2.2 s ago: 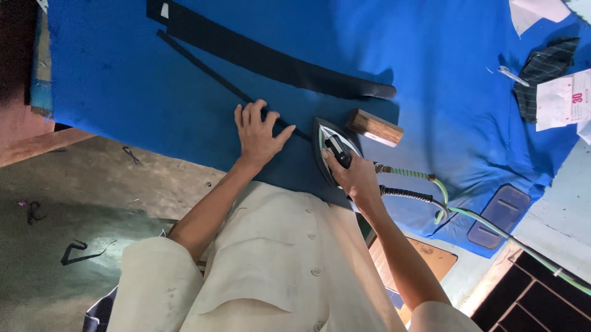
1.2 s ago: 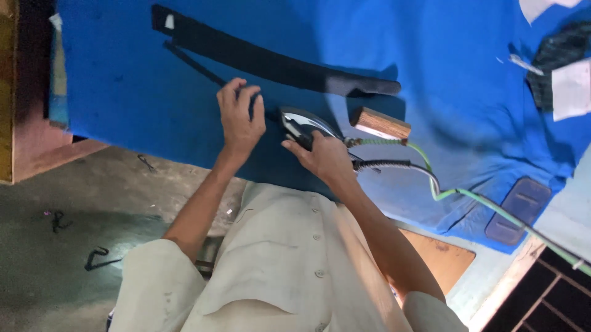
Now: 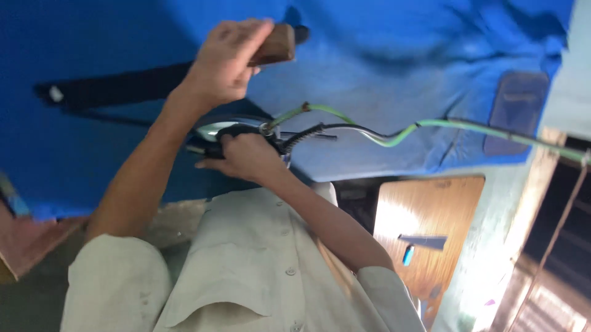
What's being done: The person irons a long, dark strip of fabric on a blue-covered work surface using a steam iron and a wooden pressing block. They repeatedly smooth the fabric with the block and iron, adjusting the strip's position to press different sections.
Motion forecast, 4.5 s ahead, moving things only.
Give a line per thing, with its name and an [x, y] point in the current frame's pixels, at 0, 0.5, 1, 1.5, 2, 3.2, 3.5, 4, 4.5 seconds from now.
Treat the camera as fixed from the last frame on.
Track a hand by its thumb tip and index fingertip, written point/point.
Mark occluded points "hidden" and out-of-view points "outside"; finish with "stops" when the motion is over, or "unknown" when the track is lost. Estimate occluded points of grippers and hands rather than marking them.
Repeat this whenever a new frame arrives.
steam iron: [235, 136] [222, 142] [217, 151] [216, 147] [218, 147] [216, 147] [231, 152] [328, 156] [313, 146]
wooden pressing block: [268, 45] [131, 174] [122, 188] [121, 189] [122, 188] [122, 187] [137, 178] [215, 150] [200, 141]
left hand: [253, 67]/[267, 34] [152, 181]/[118, 163] [152, 164]/[113, 164] [149, 165]/[112, 165] [149, 164]/[112, 165] [150, 164]/[114, 164] [178, 162]/[142, 149] [255, 147]/[248, 126] [243, 142]/[227, 118]
right hand: [200, 165]/[232, 150] [205, 168]/[238, 156] [198, 174]/[233, 161] [199, 172]/[235, 160] [198, 174]/[234, 159] [200, 172]/[236, 160] [217, 176]/[249, 165] [326, 176]/[332, 166] [305, 174]/[328, 154]

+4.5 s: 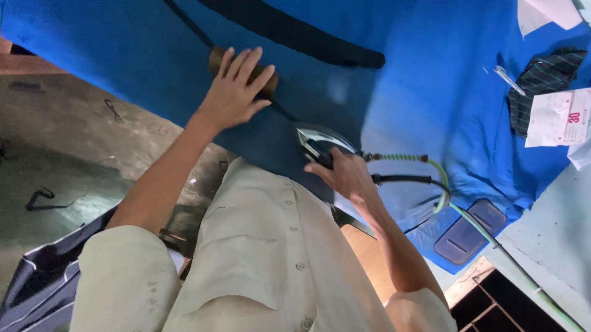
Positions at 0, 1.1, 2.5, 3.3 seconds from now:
steam iron: [327, 149] [305, 121] [323, 146] [354, 172]
wooden pressing block: [243, 73] [245, 76] [239, 68] [292, 110]
thin dark fabric strip: [279, 108] [263, 91] [273, 91] [273, 91]
left hand: [269, 104]/[275, 74] [346, 185]/[336, 178] [257, 95]/[265, 60] [304, 127]/[323, 113]
right hand: [306, 167]/[333, 164] [280, 132]/[306, 129] [300, 158]/[328, 165] [337, 178]/[355, 183]

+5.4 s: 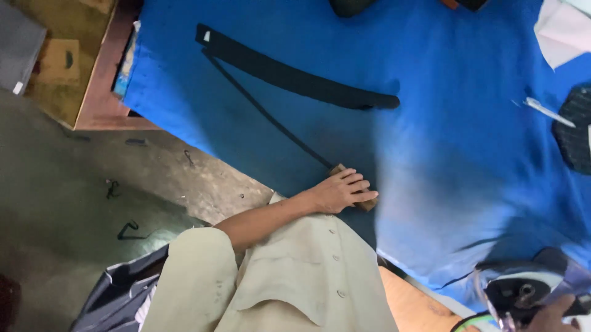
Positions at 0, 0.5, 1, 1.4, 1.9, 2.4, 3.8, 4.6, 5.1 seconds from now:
steam iron: [522, 293] [511, 293] [511, 293] [511, 293] [511, 293] [511, 293] [512, 295] [418, 249] [378, 211]
wooden pressing block: [354, 187] [378, 121] stops
thin dark fabric strip: [275, 123] [278, 128] [327, 158] [334, 331] outside stops
wide dark fabric strip with white tag: [294, 80] [294, 80] [294, 80] [275, 77] [281, 97] [260, 144] [275, 138] [275, 138] [270, 140]
left hand: [356, 203]/[377, 196] [272, 121]/[289, 110] [276, 191]/[278, 188] [313, 97]/[315, 95] [294, 103]/[280, 102] [273, 170]/[282, 170] [367, 195]/[351, 194] [363, 193]/[354, 196] [360, 184]/[352, 188]
right hand: [528, 295]/[557, 302] [388, 282]/[394, 282] [255, 196]/[301, 176] outside [374, 276]/[372, 260] [342, 152]/[338, 164] [545, 295]/[562, 330] [439, 238]/[436, 250] [381, 209]/[385, 203]

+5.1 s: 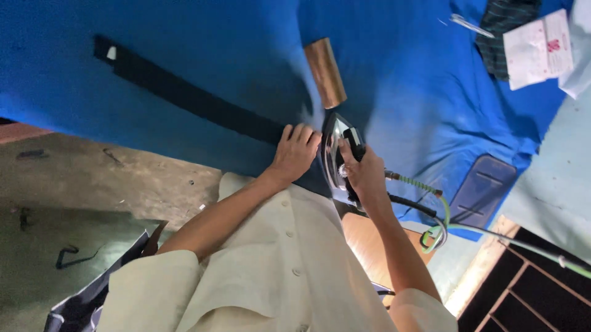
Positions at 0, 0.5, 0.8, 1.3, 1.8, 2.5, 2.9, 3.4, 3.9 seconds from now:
steam iron: [344, 159] [308, 120] [288, 128] [263, 122] [251, 124] [246, 118] [241, 116] [239, 115] [232, 105]
wide dark fabric strip with white tag: [208, 106] [200, 106] [194, 106] [183, 104] [170, 81] [168, 73] stops
left hand: [322, 135]/[314, 142] [290, 160]/[300, 150] [277, 162]/[286, 153] [113, 52]/[100, 54] [109, 15]/[108, 22] [110, 15]/[113, 28] [107, 15]/[112, 27] stops
right hand: [345, 156]/[347, 149] [292, 112]/[321, 113] [273, 120]/[304, 129] [250, 127]/[280, 134] [240, 150]/[271, 151] [229, 144]/[257, 143] [226, 139]/[254, 143] [227, 138]/[260, 146] [214, 127]/[249, 133]

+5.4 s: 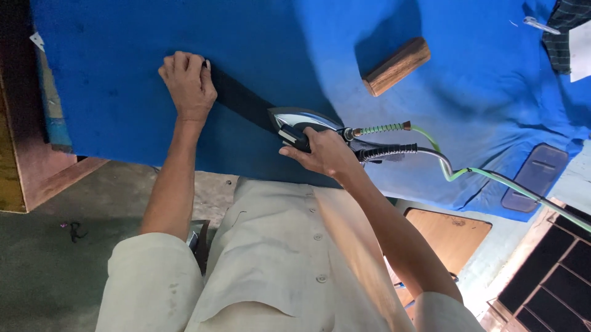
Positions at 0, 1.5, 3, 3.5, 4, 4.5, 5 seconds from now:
steam iron: [305, 128] [301, 125] [367, 175] [352, 156] [342, 162] [386, 196] [417, 160]
wide dark fabric strip with white tag: [254, 108] [252, 106] [288, 126] [284, 124] [282, 121] [300, 128] [295, 126]
left hand: [205, 60]/[204, 69] [207, 61]/[205, 72] [220, 69]/[202, 63] [211, 53]/[204, 60] [211, 51]/[201, 56] [290, 107]/[285, 91] [370, 166]/[372, 154]
right hand: [284, 152]/[312, 148] [273, 142]/[299, 145] [362, 166]/[366, 179] [334, 164]/[351, 171] [320, 180]/[337, 182] [371, 198]/[385, 206] [409, 162]/[424, 173]

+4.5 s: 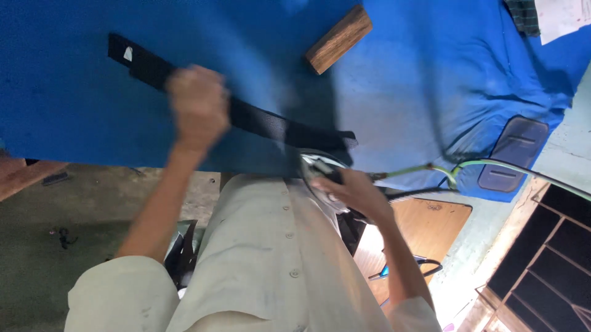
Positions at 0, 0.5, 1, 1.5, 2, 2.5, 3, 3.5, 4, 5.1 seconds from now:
steam iron: [331, 179] [364, 139] [352, 128] [347, 126] [349, 129] [329, 136] [328, 138] [311, 143] [305, 140] [276, 139]
wide dark fabric strip with white tag: [240, 113] [229, 110] [241, 117] [245, 121] [248, 120] [242, 114] [238, 114] [229, 113] [223, 108] [187, 93]
left hand: [221, 91]/[213, 73] [321, 149]/[322, 136] [325, 149]/[317, 147] [289, 155]/[290, 150] [302, 135]/[305, 152] [295, 140]/[287, 141] [289, 132]/[294, 141] [278, 136]/[277, 140] [259, 126]/[263, 132] [243, 127]/[238, 126]
right hand: [312, 182]/[333, 191] [354, 142]/[374, 153] [340, 124]/[360, 135] [352, 152]/[364, 101] [344, 129]/[358, 115] [318, 134]/[336, 125] [322, 123]/[341, 134] [298, 141]/[320, 143] [292, 143]/[315, 137] [260, 138]/[284, 143]

